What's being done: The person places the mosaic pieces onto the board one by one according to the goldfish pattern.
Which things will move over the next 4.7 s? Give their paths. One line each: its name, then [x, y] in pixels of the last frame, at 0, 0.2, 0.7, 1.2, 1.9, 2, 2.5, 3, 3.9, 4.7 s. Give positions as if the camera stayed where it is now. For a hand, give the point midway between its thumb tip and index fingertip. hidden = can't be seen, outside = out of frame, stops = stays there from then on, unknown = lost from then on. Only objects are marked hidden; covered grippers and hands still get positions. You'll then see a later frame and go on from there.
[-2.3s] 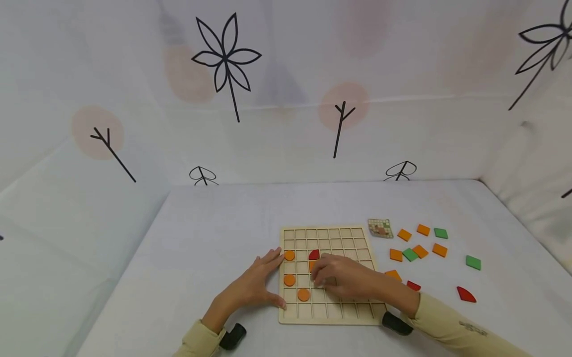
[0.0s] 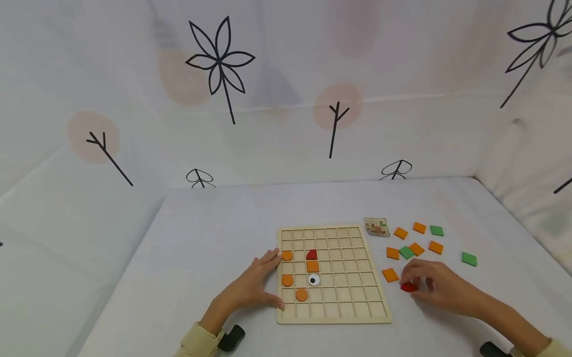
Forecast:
red quarter-circle tile: [408, 287] [406, 289] [397, 285] [372, 284] [338, 292] [333, 292] [317, 295] stops
right hand: [413, 291] [411, 294] [404, 291] [380, 289] [346, 298] [340, 299] [324, 301] [321, 300] [362, 288] [395, 278]

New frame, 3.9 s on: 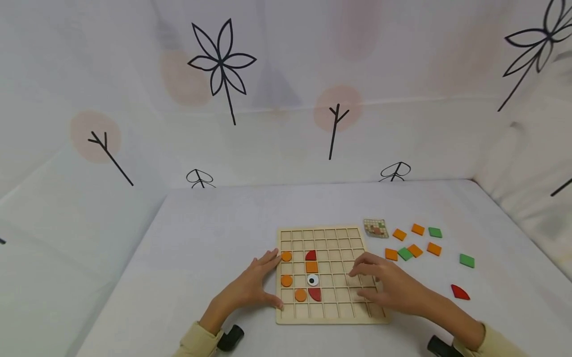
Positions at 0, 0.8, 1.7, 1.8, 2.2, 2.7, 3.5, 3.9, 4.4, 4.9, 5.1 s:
orange square tile: [388, 275] [388, 275] [385, 276] [382, 277] [369, 280] [349, 285] [328, 294] stops
right hand: [360, 288] [393, 279] [392, 280] [390, 280] [377, 283] [356, 289] [335, 302] [335, 300] [359, 284] [384, 268] [391, 264]

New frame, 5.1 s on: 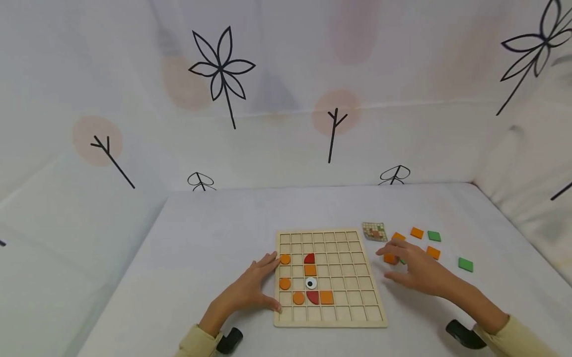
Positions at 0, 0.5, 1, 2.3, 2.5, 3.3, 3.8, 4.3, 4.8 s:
orange square tile: [390, 258] [390, 258] [387, 258] [357, 285] [353, 290] [340, 298] stops
right hand: [389, 267] [398, 262] [395, 262] [363, 291] [357, 296] [347, 304] [363, 300] [402, 276] [423, 257]

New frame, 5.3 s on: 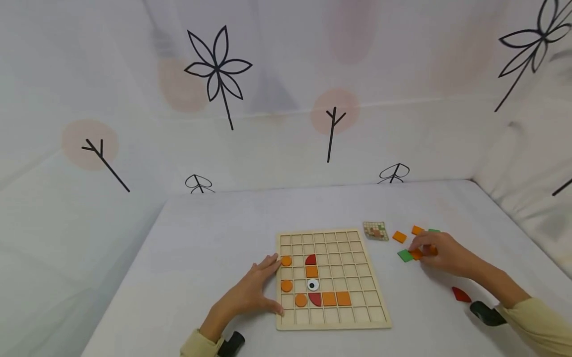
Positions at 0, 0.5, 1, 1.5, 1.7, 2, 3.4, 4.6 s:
orange square tile: [416, 254] [410, 254] [391, 259] [364, 270] [353, 274] [338, 283] [327, 285] [327, 285]
right hand: [424, 257] [418, 256] [399, 262] [371, 274] [359, 279] [344, 286] [357, 278] [400, 244]

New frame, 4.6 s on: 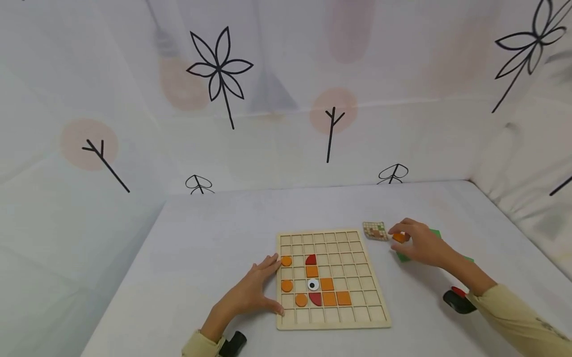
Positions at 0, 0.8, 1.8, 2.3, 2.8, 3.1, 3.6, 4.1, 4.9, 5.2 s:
orange square tile: [399, 237] [399, 238] [372, 257] [357, 270] [345, 279] [342, 283] stops
right hand: [399, 243] [403, 242] [377, 264] [361, 278] [349, 287] [346, 290] [347, 287] [372, 270] [401, 243] [408, 236]

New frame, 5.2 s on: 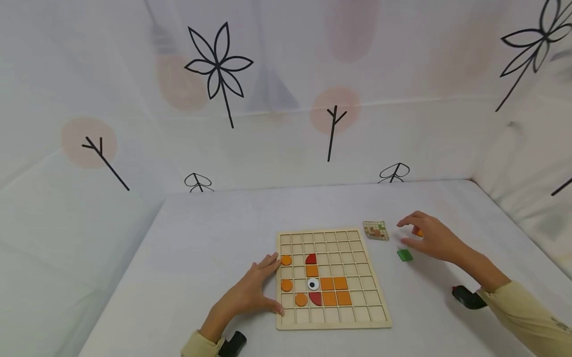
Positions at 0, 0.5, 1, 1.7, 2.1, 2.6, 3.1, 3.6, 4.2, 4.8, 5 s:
orange square tile: [418, 231] [419, 230] [417, 232] [396, 240] [380, 244] [352, 256] [333, 267] [326, 269] stops
right hand: [409, 236] [422, 235] [421, 236] [399, 244] [385, 249] [357, 262] [339, 272] [332, 274] [355, 267] [398, 262] [413, 258]

